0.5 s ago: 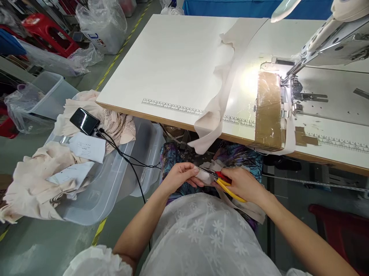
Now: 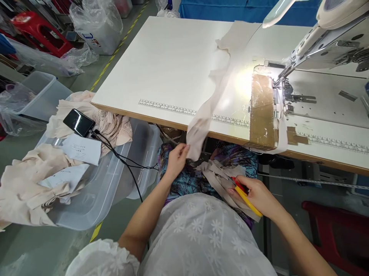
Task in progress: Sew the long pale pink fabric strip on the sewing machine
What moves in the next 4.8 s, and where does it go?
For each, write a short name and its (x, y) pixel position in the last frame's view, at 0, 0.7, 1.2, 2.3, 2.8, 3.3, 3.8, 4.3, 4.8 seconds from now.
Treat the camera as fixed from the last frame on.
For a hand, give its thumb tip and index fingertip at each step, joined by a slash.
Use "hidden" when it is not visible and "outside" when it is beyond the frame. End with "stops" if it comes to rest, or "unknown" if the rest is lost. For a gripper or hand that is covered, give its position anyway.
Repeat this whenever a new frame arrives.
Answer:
yellow and red handled scissors: (242, 193) (235, 185) (229, 184) (230, 175) (270, 205) (317, 239) (227, 188) (219, 185) (216, 184)
long pale pink fabric strip: (218, 86) (184, 93) (181, 95) (180, 98) (176, 95) (205, 92) (205, 99) stops
left hand: (186, 147)/(186, 151) (204, 169)/(200, 174) (206, 166)/(201, 173) (209, 154)/(206, 155) (168, 111)/(167, 112) (196, 168)/(193, 170) (198, 177)/(195, 180) stops
right hand: (225, 188)/(244, 193) (219, 189)/(234, 189) (213, 185)/(230, 186) (216, 176)/(226, 179) unknown

